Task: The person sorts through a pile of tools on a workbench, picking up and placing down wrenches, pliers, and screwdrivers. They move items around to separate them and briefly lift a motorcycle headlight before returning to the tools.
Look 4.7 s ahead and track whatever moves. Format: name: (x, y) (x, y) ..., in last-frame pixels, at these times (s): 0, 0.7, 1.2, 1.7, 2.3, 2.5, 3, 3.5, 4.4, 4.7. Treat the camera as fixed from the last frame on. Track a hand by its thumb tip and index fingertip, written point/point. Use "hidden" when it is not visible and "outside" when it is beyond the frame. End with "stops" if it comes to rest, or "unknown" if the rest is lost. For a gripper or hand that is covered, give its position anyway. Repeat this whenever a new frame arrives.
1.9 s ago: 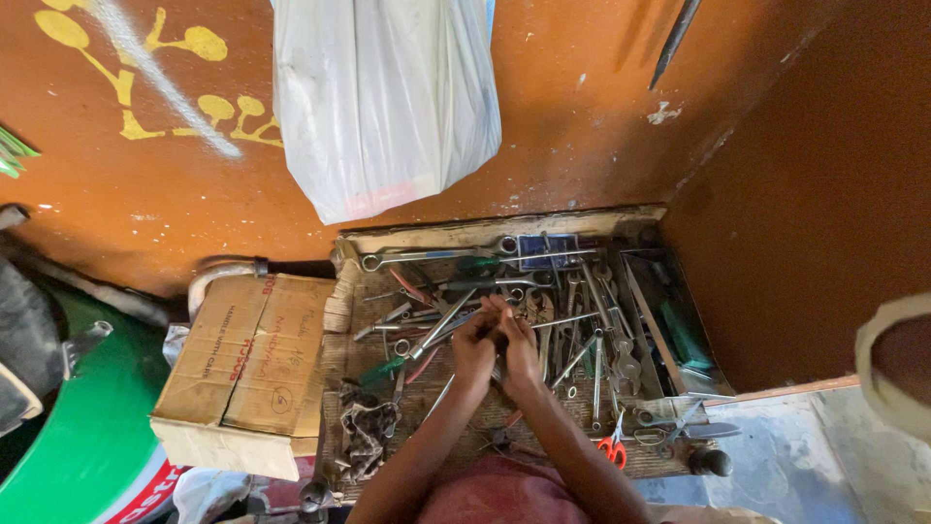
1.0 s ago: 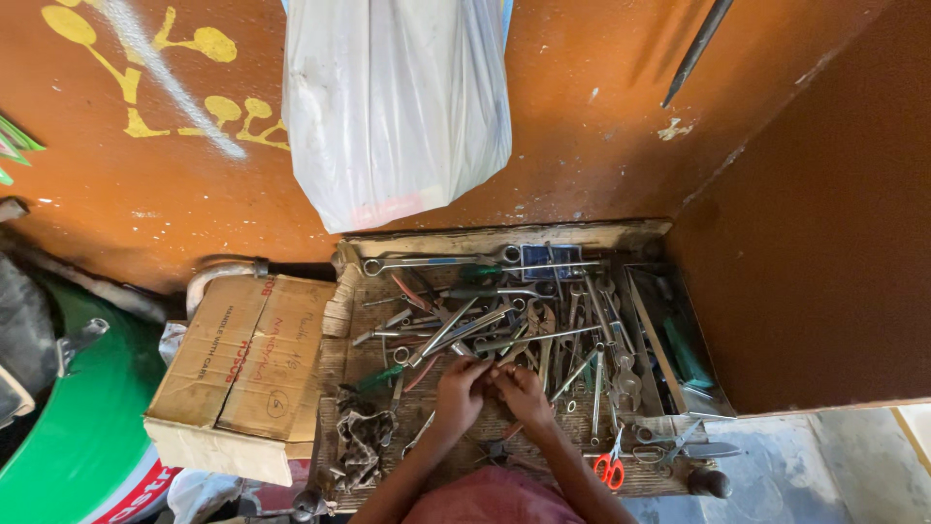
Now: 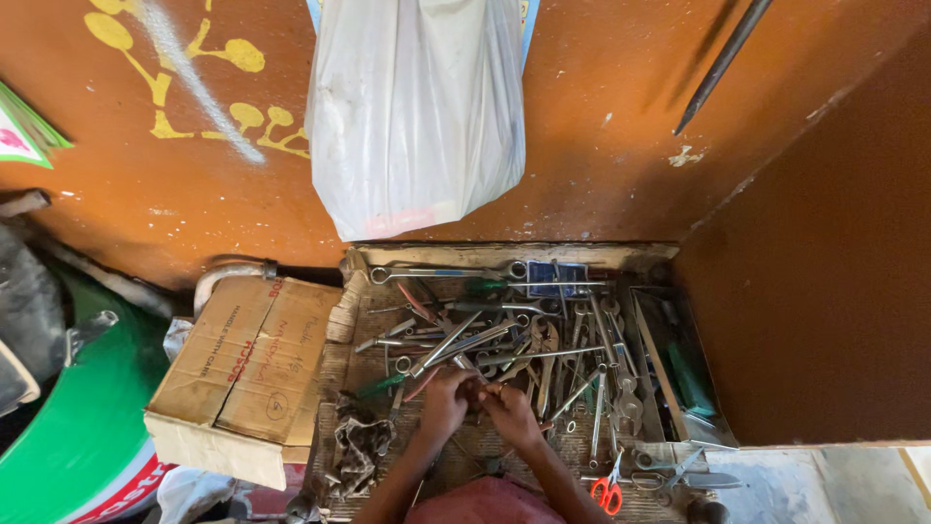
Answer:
blue plastic packet: (557, 279) (557, 279) (557, 279) (557, 279) (553, 281) (570, 267) (662, 270) (663, 273) stops
left hand: (467, 388)/(477, 368) (440, 389)/(444, 381) (264, 349)/(266, 340) (346, 388)/(335, 385) (342, 393)/(333, 399) (341, 390)/(331, 403) (340, 388)/(334, 391) (339, 390)/(332, 393) (341, 390)/(332, 398) (326, 383)/(327, 386)
right hand: (482, 395)/(477, 402) (467, 422)/(471, 411) (499, 359)/(496, 359) (567, 272)/(576, 270) (572, 287)/(587, 280) (590, 269)/(596, 265) (682, 269)/(666, 259) (660, 287)/(647, 278) (576, 295)/(571, 271) (579, 298)/(579, 292)

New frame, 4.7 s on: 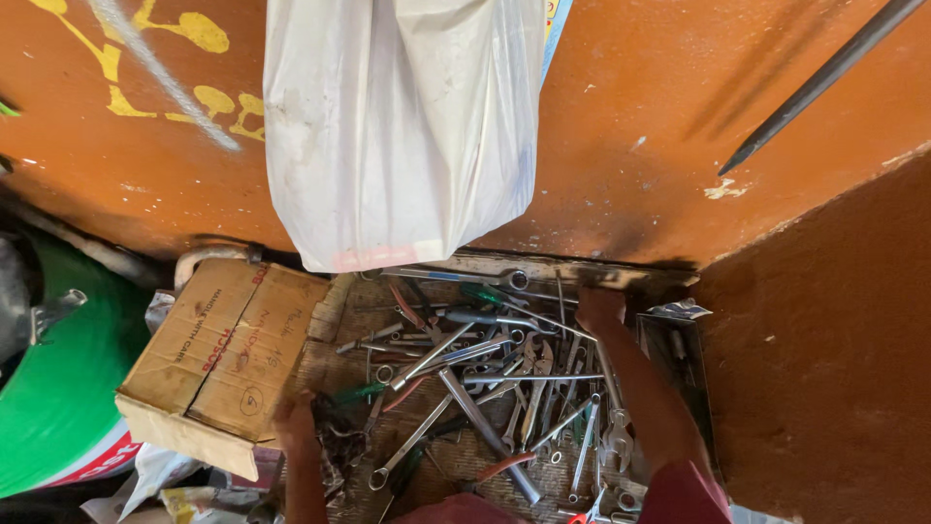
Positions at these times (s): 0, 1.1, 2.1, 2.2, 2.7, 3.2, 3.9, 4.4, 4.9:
bunch of steel rods and chisels: hidden (445, 331) (467, 328) (462, 323) (426, 317) (443, 353) (464, 377) (461, 419) (461, 445)
left hand: (306, 379)/(308, 380) (431, 355)/(426, 342) (467, 359)/(457, 366) (460, 357)/(446, 353) (442, 321)/(445, 321) (456, 337)/(461, 340) (467, 331)/(470, 338) (465, 383)/(468, 406) (445, 392)/(461, 428)
right hand: (581, 312)/(583, 304) (476, 354)/(479, 341) (539, 422)/(537, 397) (553, 431)/(557, 396) (500, 334)/(498, 330) (464, 325)/(463, 311) (474, 422)/(476, 431) (478, 462)/(479, 426) (480, 487)/(470, 501)

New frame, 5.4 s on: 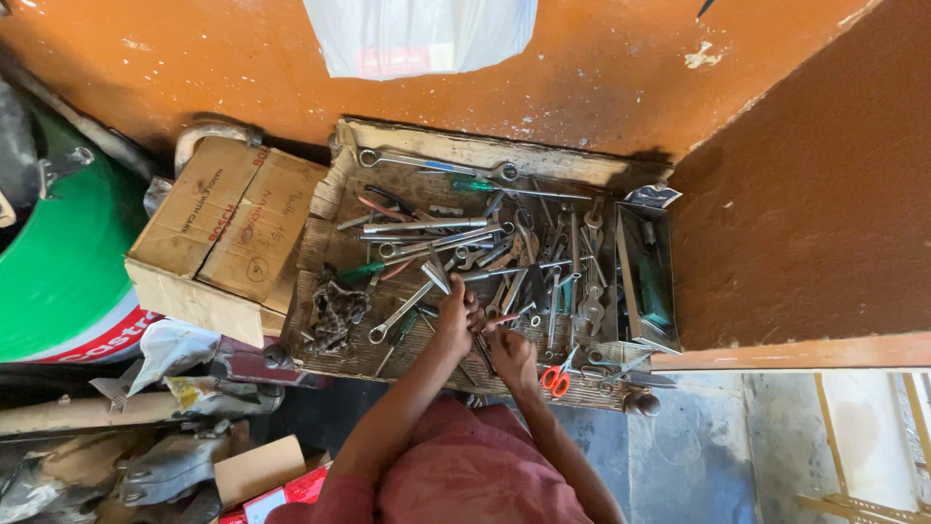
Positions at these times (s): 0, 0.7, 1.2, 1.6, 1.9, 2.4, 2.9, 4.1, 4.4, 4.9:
bunch of steel rods and chisels: (464, 310) (433, 299) (429, 280) (440, 265) (443, 262) (471, 275) (482, 265) (465, 251) (470, 243) (465, 213)
long T-handle socket wrench: (521, 268) (521, 268) (521, 268) (521, 268) (521, 268) (521, 268) (540, 319) (492, 346) stops
left hand: (452, 273)/(468, 301) (425, 268)/(440, 293) (418, 249)/(433, 273) (432, 236)/(444, 261) (440, 236)/(451, 262) (470, 240)/(476, 267) (493, 240)/(510, 249) (449, 207)/(458, 236) (480, 216)/(475, 243) (475, 179)/(468, 215)
right hand: (490, 325)/(498, 341) (492, 252)/(495, 257) (482, 225)/(478, 224) (531, 246)/(537, 229) (534, 245)/(547, 230) (538, 235)/(542, 223) (553, 232)/(549, 225) (493, 307)/(496, 307) (481, 293)/(483, 302) (481, 282)/(470, 286)

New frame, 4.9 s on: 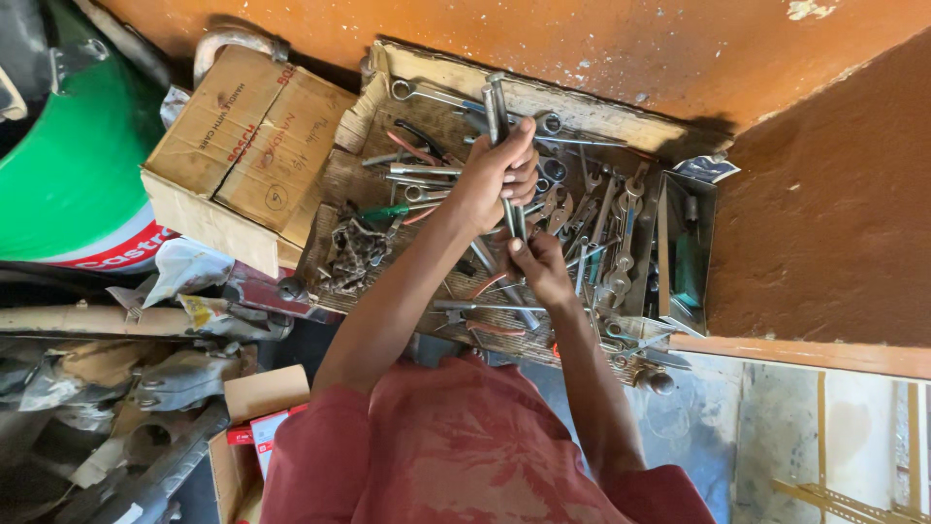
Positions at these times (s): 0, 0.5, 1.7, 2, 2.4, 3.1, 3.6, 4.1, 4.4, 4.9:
bunch of steel rods and chisels: (506, 163) (504, 173) (491, 330) (496, 360) (496, 416) (472, 374) (514, 331) (502, 348) (481, 350) (459, 361)
left hand: (526, 125)/(510, 165) (516, 168)/(535, 164) (493, 289)/(489, 323) (496, 323)/(496, 352) (481, 362)/(481, 394) (459, 322)/(459, 353) (497, 270)/(529, 278) (487, 290)/(503, 309) (466, 306)/(475, 330) (460, 337)/(456, 350)
right hand: (511, 239)/(498, 243) (502, 243)/(499, 269) (491, 375)/(504, 402) (516, 392)/(518, 414) (587, 249)/(590, 239) (604, 220)/(621, 211) (512, 308)/(522, 289) (514, 356)/(506, 336) (498, 382)/(494, 381) (475, 395)/(486, 389)

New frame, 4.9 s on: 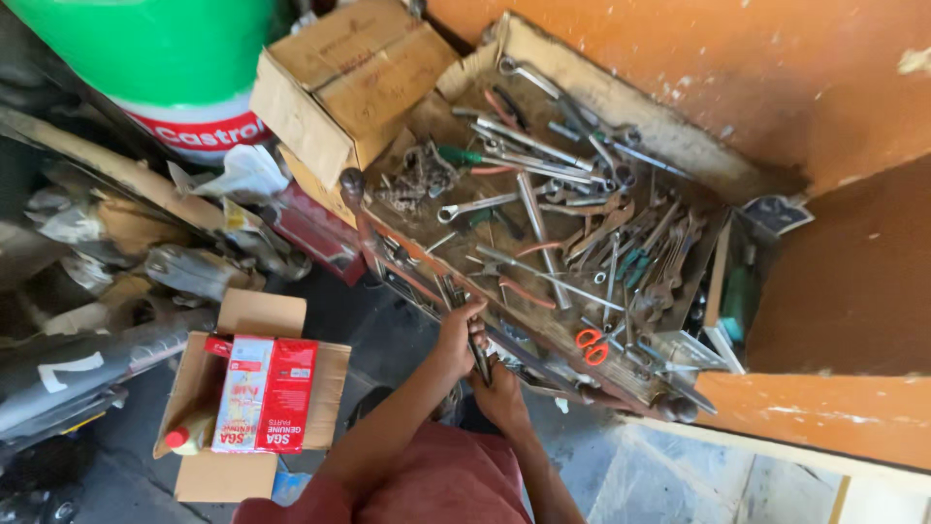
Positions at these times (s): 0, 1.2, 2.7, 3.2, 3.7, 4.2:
dirty patterned rag: (416, 176) (416, 176) (416, 176) (408, 187) (469, 168) (555, 200)
bunch of steel rods and chisels: (470, 332) (498, 272) hidden hidden hidden hidden
chrome tubular socket wrench: (534, 143) (534, 143) (534, 143) (535, 188) (593, 225) (608, 201)
chrome ring spanner: (548, 167) hidden hidden (538, 199) (596, 246) hidden
left hand: (482, 304)/(473, 317) (445, 312)/(454, 306) (491, 202)/(495, 209) (469, 216)/(458, 158) (477, 189)/(473, 168) (513, 195)/(507, 184)
right hand: (473, 374)/(485, 374) (491, 277)/(488, 282) (522, 185)/(536, 139) (544, 212)/(539, 199) (608, 250)/(608, 247) (600, 241)/(606, 225)

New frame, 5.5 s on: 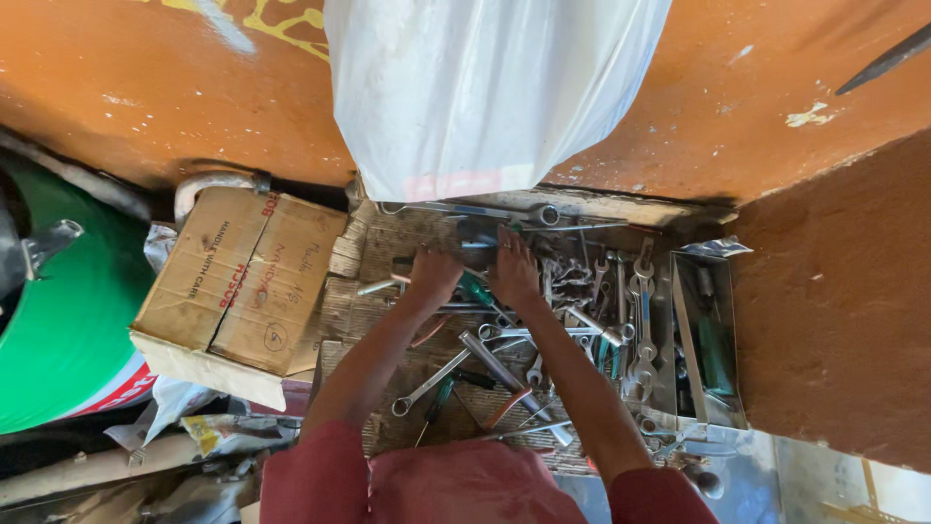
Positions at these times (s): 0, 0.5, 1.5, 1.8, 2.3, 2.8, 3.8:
ratchet wrench with dark handle: (486, 240) (497, 260) (539, 361) (501, 476) (448, 499) hidden hidden
thick steel pipe: (515, 387) (515, 387) (515, 387) (515, 387) (515, 387) (515, 387) (590, 305)
left hand: (451, 288)/(450, 272) (474, 258)/(481, 266) (541, 410)/(533, 393) (510, 485)/(516, 480) outside/(440, 522) (441, 461)/(438, 454) (544, 323)/(533, 300)
right hand: (489, 267)/(503, 225) (500, 268)/(500, 244) (541, 394)/(527, 390) (517, 479)/(507, 485) (437, 482)/(442, 481) (452, 482)/(438, 472) (578, 305)/(586, 285)

